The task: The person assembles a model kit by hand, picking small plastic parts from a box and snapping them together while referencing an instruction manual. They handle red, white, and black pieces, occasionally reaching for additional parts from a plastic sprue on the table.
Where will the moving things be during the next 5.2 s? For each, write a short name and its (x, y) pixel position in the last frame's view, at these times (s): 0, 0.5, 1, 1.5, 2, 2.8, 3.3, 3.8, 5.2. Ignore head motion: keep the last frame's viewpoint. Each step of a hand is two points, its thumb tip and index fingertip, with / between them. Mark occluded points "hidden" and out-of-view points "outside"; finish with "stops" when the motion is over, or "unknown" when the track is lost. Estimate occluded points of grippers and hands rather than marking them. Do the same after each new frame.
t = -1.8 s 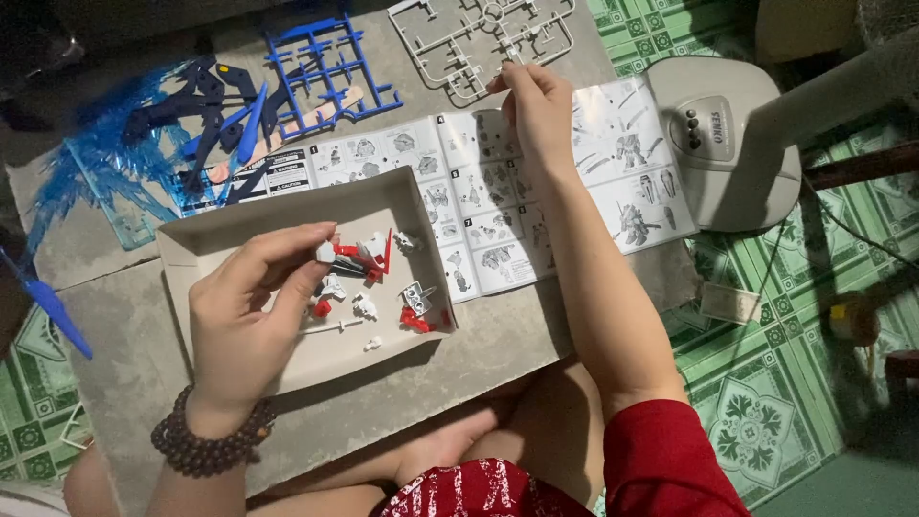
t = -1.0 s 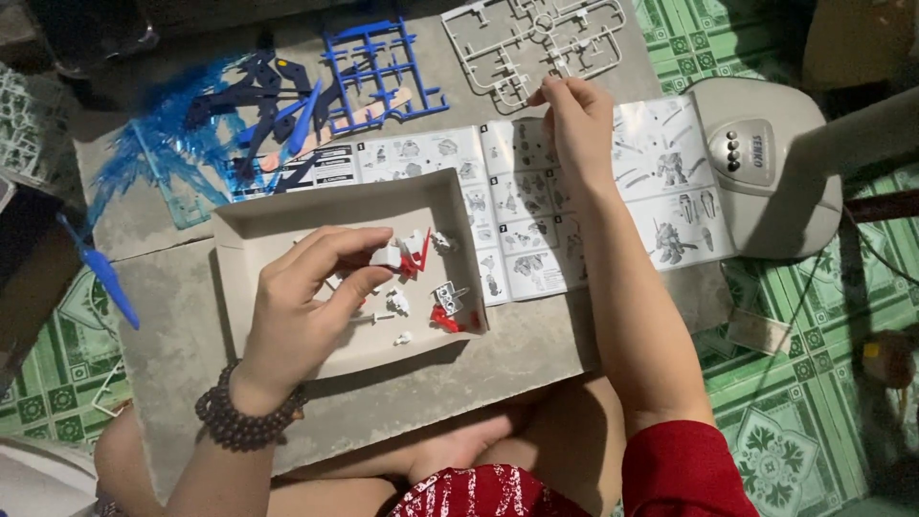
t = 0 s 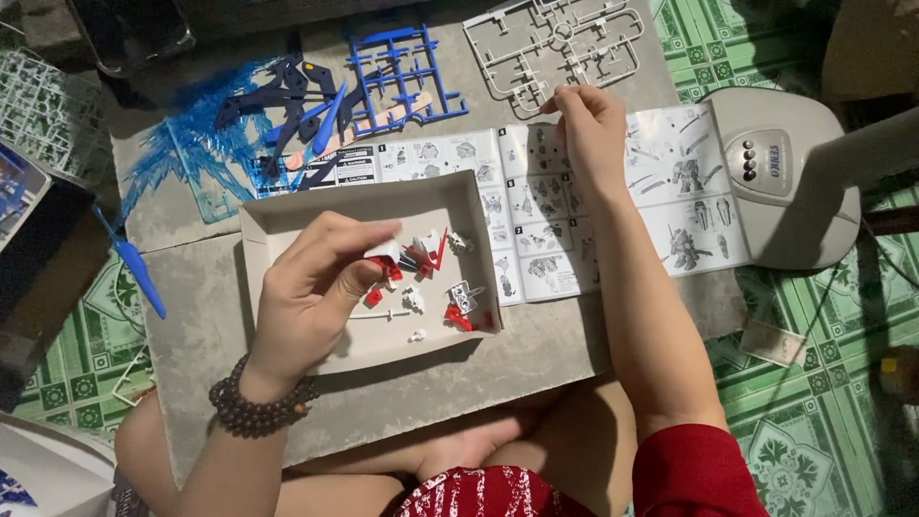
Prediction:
red plastic joint piece: (389, 267) (395, 255) (401, 251) (404, 253) (411, 260) (415, 265) (402, 251) (402, 256) (402, 271)
left hand: (383, 272)/(394, 231) (392, 264)/(380, 234) (378, 258)/(370, 230) (383, 258)/(384, 226) (389, 265)/(392, 236) (391, 266)/(397, 237) (383, 255)/(383, 222) (393, 263)/(390, 232) (387, 275)/(400, 244)
right hand: (564, 91)/(547, 109) (399, 280)/(403, 257) (430, 249)/(419, 240) (615, 86)/(589, 108) (592, 92)/(567, 112) (575, 95)/(552, 116) (455, 217)/(437, 237) (423, 254)/(419, 273) (411, 268)/(415, 282)

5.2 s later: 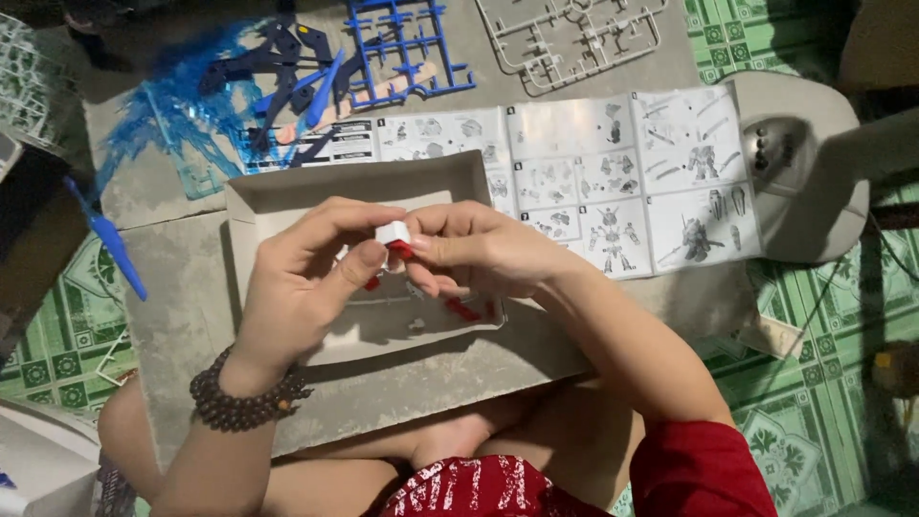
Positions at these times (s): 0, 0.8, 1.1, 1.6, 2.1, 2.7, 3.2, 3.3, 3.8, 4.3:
small white armor piece: (392, 233) (395, 235) (405, 239) (406, 238) (406, 239) (409, 256) (400, 240) (399, 234) (399, 226) (411, 240)
red plastic joint piece: (401, 250) (407, 246) (416, 250) (414, 251) (416, 252) (420, 268) (423, 241) (424, 238) (423, 233) (428, 243)
left hand: (384, 254)/(399, 221) (392, 258)/(393, 217) (399, 263)/(407, 223) (397, 257)/(409, 222) (392, 254)/(409, 217) (394, 267)/(410, 235) (392, 257)/(391, 230) (392, 252)/(389, 226) (389, 246)/(390, 223) (418, 261)/(426, 220)
right hand: (411, 247)/(415, 262) (640, 40)/(619, 38) (627, 46)/(608, 49) (615, 49)/(597, 48) (586, 60)/(573, 53) (455, 287)/(444, 285) (435, 260)/(429, 259) (434, 259)/(429, 254) (440, 254)/(427, 241) (442, 255)/(431, 248)

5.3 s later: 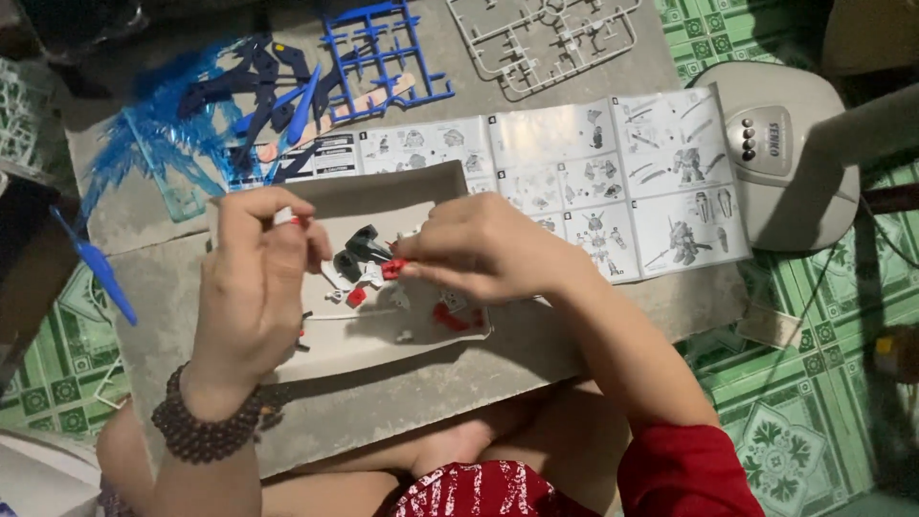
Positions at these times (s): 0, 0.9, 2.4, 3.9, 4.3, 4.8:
small white armor piece: (286, 217) (273, 234) (296, 243) (349, 274) (347, 272) (333, 263)
red plastic joint piece: (392, 269) hidden hidden (366, 279) (368, 272) (401, 270)
left hand: (292, 222)/(301, 209) (284, 249)/(271, 220) (300, 253)/(301, 230) (349, 295)/(346, 258) (349, 294)/(346, 258) (336, 286)/(333, 248)
right hand: (413, 273)/(397, 263) (439, 328)/(442, 311) (405, 293)/(401, 284) (388, 288)/(397, 275) (391, 276)/(397, 264) (417, 307)/(397, 298)

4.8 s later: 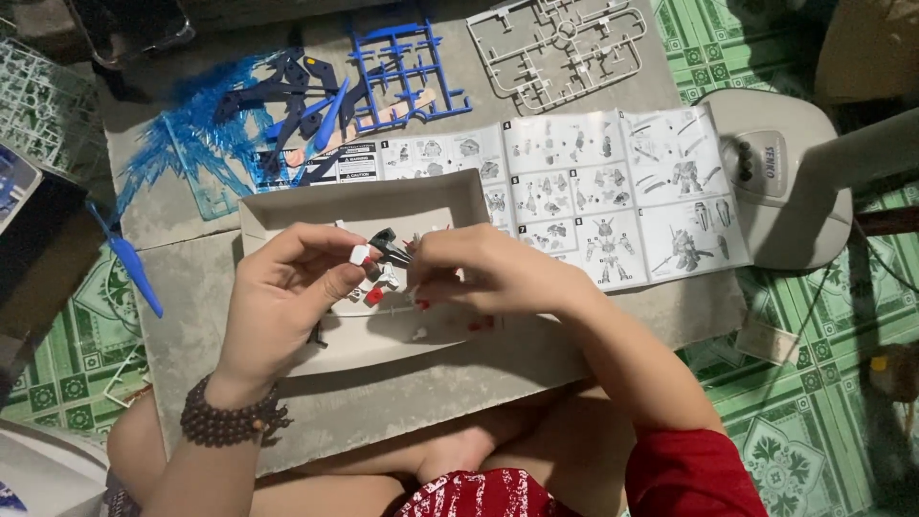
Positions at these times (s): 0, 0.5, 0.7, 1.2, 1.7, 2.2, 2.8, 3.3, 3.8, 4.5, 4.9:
small white armor piece: (359, 254) (364, 255) (362, 252) (368, 258) (372, 259) (379, 287) hidden hidden hidden hidden hidden
red plastic joint piece: (425, 261) (455, 261) (454, 261) (429, 315) (429, 315) (413, 300) (392, 282) (401, 265) (388, 285) (408, 257) (422, 239)
tiny red plastic cap: hidden hidden hidden hidden hidden hidden hidden hidden hidden (464, 184) (446, 210)
left hand: (361, 276)/(359, 240) (364, 279)/(362, 243) (363, 278)/(360, 233) (373, 278)/(375, 245) (374, 282)/(378, 245) (390, 296)/(388, 277) (402, 291)/(399, 269) (401, 267)/(387, 273) (385, 290)/(382, 282) (446, 274)/(458, 267) (412, 253)/(414, 242)
right hand: (436, 298)/(419, 289) (433, 285)/(417, 269) (434, 273)/(417, 262) (414, 276)/(413, 272) (458, 257)/(421, 245) (438, 321)/(434, 305) (416, 282)/(400, 277) (407, 275)/(409, 265) (464, 210)/(447, 207) (466, 192)/(459, 184) (451, 209)/(437, 206)

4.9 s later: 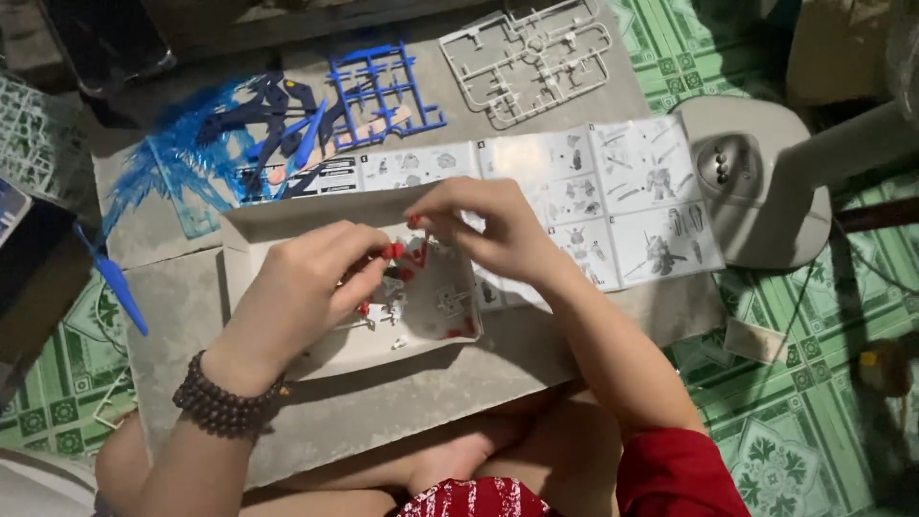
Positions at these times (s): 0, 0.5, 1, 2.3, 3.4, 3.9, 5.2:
red plastic joint piece: (393, 251) (376, 255) (376, 259) (389, 268) hidden (373, 236) (388, 231)
tiny red plastic cap: (415, 223) hidden hidden hidden (300, 247) stops
left hand: (384, 265)/(387, 255) (364, 259)/(375, 255) (366, 261)/(376, 255) (371, 270)/(387, 265) (348, 307)/(343, 297) (355, 276)/(368, 226) (340, 296)/(339, 276)
right hand: (420, 222)/(406, 219) (392, 247)/(384, 258) (397, 249)/(388, 259) (394, 255)/(403, 259) (406, 322)/(388, 296) (383, 251)/(374, 230) (389, 255)/(391, 228)

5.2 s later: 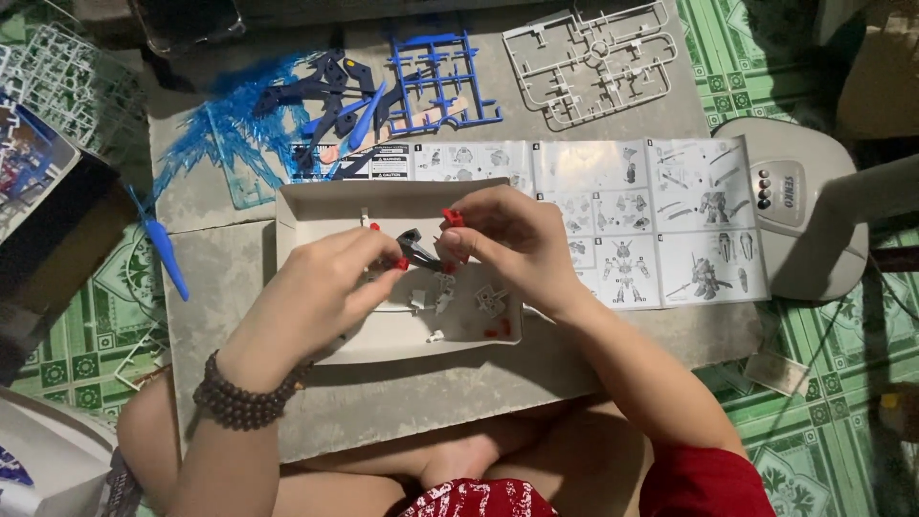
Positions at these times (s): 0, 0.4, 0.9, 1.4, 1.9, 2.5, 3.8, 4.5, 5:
small white armor piece: hidden hidden (405, 245) (411, 251) (415, 256) (417, 251) (429, 255) (431, 258) (435, 263)
red plastic joint piece: (452, 218) (457, 216) (438, 230) (422, 254) (423, 254) (426, 245) (437, 245) (437, 253) (439, 260)
left hand: (393, 280)/(394, 259) (409, 307)/(408, 290) (404, 266)/(408, 229) (408, 265)/(414, 236) (411, 265)/(419, 246) (418, 265)/(422, 237) (423, 259)/(433, 239) (423, 266)/(434, 243) (424, 270)/(441, 242)
right hand: (449, 243)/(455, 216) (453, 233)/(453, 209) (448, 244)/(438, 218) (437, 262)/(429, 247) (438, 262)/(428, 250) (443, 249)/(429, 242) (447, 254)/(436, 256) (453, 252)/(430, 251) (447, 257)/(443, 267)

